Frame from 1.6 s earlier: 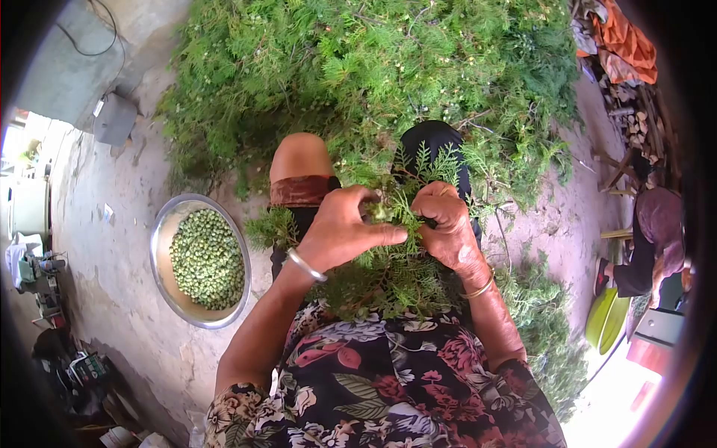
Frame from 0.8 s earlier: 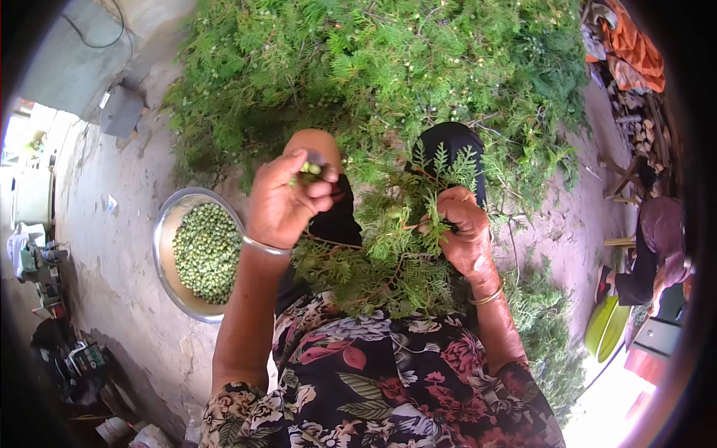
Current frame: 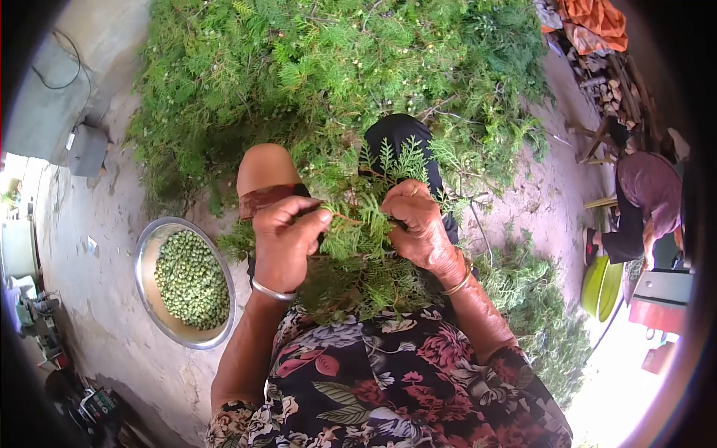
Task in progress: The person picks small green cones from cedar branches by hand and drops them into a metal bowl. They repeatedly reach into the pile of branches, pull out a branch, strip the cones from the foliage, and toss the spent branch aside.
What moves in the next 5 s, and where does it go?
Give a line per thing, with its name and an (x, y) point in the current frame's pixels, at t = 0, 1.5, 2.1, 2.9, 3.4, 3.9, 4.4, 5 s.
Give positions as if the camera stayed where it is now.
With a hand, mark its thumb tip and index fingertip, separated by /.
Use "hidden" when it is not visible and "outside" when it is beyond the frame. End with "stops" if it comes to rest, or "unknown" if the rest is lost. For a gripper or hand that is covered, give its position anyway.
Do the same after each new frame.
leafy cedar branch: (364, 246) (350, 244) (351, 250) (347, 250) (348, 248) (347, 253) (350, 254) (354, 254)
left hand: (327, 214)/(328, 212) (333, 209)/(324, 210) (235, 199)/(259, 187) (322, 199)/(323, 206) (229, 178)/(250, 176) (340, 196)/(347, 199) (352, 209)/(349, 197) (364, 215)/(351, 208)
right hand: (395, 227)/(386, 213) (358, 225)/(369, 212) (363, 230)/(369, 225) (359, 230)/(359, 222) (366, 228)/(362, 213) (358, 218)/(364, 215) (376, 229)/(368, 211) (384, 228)/(368, 214)

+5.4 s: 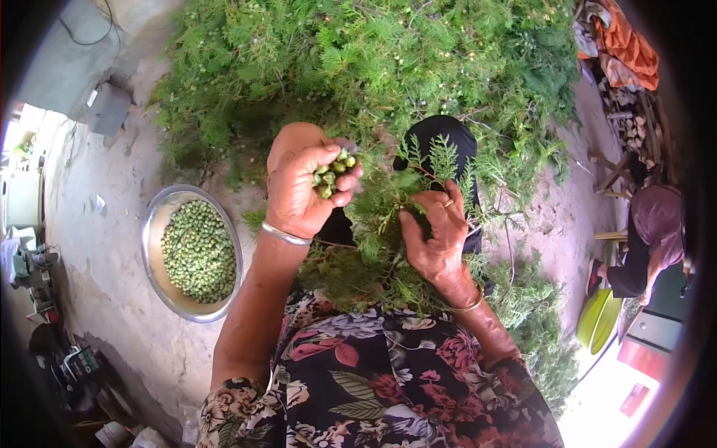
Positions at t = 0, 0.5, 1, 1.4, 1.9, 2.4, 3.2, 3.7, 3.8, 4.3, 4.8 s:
leafy cedar branch: (381, 244) (393, 241) (402, 238) (404, 238) (402, 240) (404, 244) (401, 243) (393, 244) (390, 242) (362, 247) (350, 241)
handful of small green cones: (333, 174) (345, 161) (375, 172) (392, 177) (411, 183) hidden hidden hidden (272, 126) hidden hidden
left hand: (327, 144)/(348, 147) (343, 136)/(358, 138) (378, 130)/(387, 147) (439, 157)/(442, 145) (443, 163)/(445, 166) (414, 153)/(414, 155) (417, 171)/(416, 170) (343, 119)/(342, 109) (286, 131)/(283, 117) (164, 235)/(151, 237) (160, 266)/(150, 257)
right hand: (406, 214)/(413, 199) (449, 183)/(456, 166) (465, 176)/(470, 169) (460, 193)/(465, 185) (458, 195)/(464, 189) (448, 194)/(451, 189) (443, 202)/(447, 196) (448, 200)/(449, 193) (451, 197)/(456, 182) (412, 223)/(412, 202) (338, 255)/(320, 240)

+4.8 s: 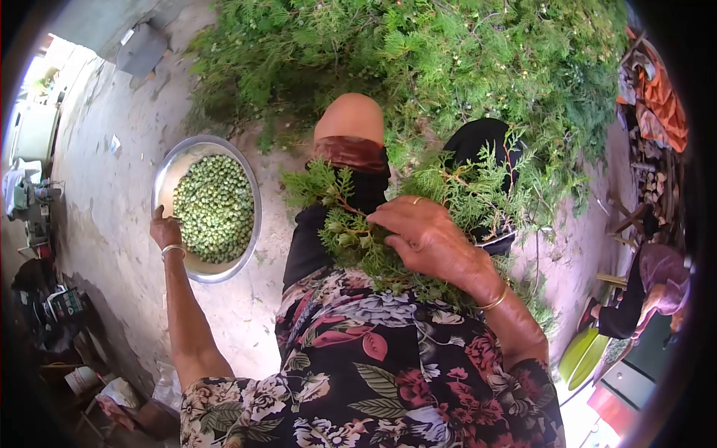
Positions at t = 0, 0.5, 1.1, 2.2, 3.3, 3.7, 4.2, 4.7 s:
left hand: (172, 216)/(163, 205) (229, 193)/(223, 177) (351, 220)/(345, 213) (324, 201)/(326, 208) (383, 225)/(364, 196) (362, 224)/(357, 211) (294, 209)/(309, 211) (374, 219)/(371, 199)
right hand: (392, 236)/(379, 216) (384, 219)/(374, 215) (383, 222)/(383, 224) (382, 225)/(378, 223) (389, 210)/(389, 219) (378, 219)/(379, 227) (385, 216)/(386, 223) (387, 217)/(386, 223)

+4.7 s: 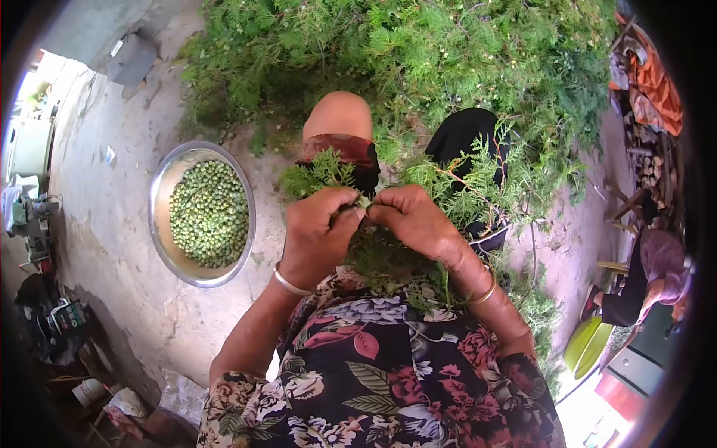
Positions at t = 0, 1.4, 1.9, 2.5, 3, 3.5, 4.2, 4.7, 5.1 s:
leafy cedar branch: (401, 222) (400, 222) (400, 220) (391, 216) (388, 217) (385, 214) (382, 212) (389, 213) (382, 216)
left hand: (359, 215)/(355, 195) (363, 232)/(358, 223) (343, 225)/(354, 219) (202, 221)/(183, 204) (286, 221)/(285, 218) (330, 204)/(325, 212) (311, 184)/(308, 179) (238, 174)/(247, 177) (319, 192)/(311, 185)
right hand: (373, 213)/(374, 219) (386, 223)/(377, 212) (382, 218)/(376, 205) (378, 219)/(371, 208) (363, 218)/(366, 204) (363, 215)/(366, 207) (362, 219)/(368, 210) (365, 222)/(373, 212) (363, 227)/(364, 212)

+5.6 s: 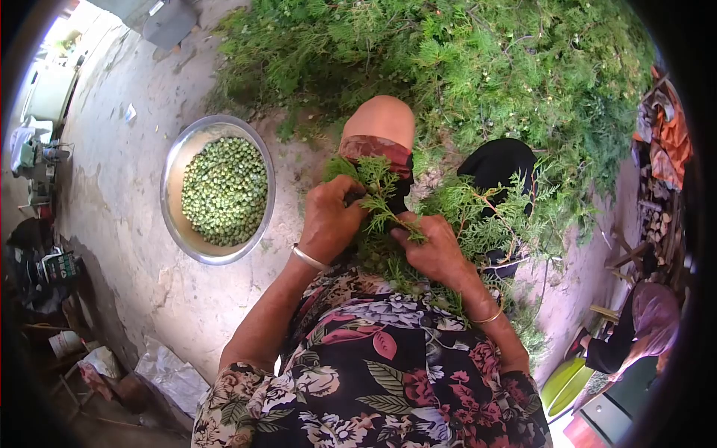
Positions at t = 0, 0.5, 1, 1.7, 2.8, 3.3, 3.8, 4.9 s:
left hand: (368, 204)/(356, 193) (336, 186)/(339, 184) (345, 199)/(345, 187) (355, 202)/(345, 195) (200, 189)/(176, 181) (341, 202)/(341, 209) (363, 203)/(364, 206) (357, 219)/(360, 201)
right hand: (397, 232)/(400, 221) (395, 230)/(401, 213) (394, 229)/(400, 215) (396, 229)/(399, 216) (384, 237)/(394, 207) (371, 237)/(372, 200) (374, 254)/(370, 210) (362, 215)/(367, 203)

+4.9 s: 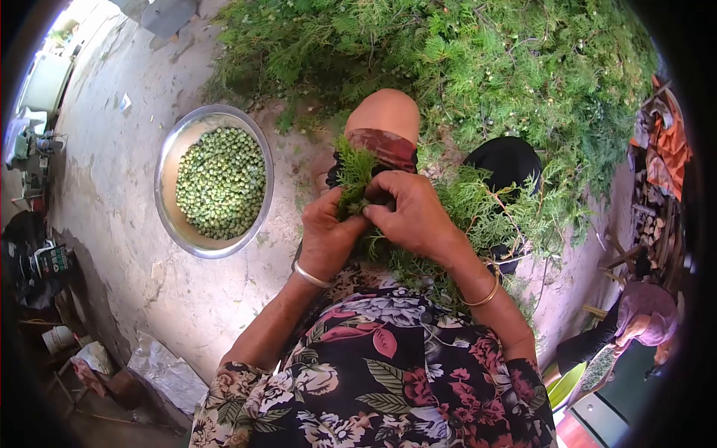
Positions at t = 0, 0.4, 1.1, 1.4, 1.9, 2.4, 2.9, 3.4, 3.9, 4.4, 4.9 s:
leafy cedar branch: (419, 228) (418, 228) (421, 229) (420, 229) (421, 230) (422, 231) (429, 233) (439, 238) (466, 213) (454, 209) (454, 208)
left hand: (366, 213)/(369, 194) (372, 206)/(375, 195) (375, 203)/(370, 191) (377, 210)/(370, 198) (374, 212)/(371, 200) (343, 208)/(344, 203) (380, 246)/(376, 216) (397, 245)/(396, 221) (427, 204)/(429, 207) (383, 188)/(396, 184) (414, 206)/(418, 202)
right hand: (372, 209)/(376, 197) (372, 203)/(380, 194) (368, 205)/(377, 194) (369, 207)/(380, 198) (390, 191)/(388, 196) (425, 109)/(393, 92) (427, 277)/(426, 261) (429, 278)/(428, 257) (459, 229)/(465, 206) (429, 224)/(436, 217) (437, 230)/(440, 213)

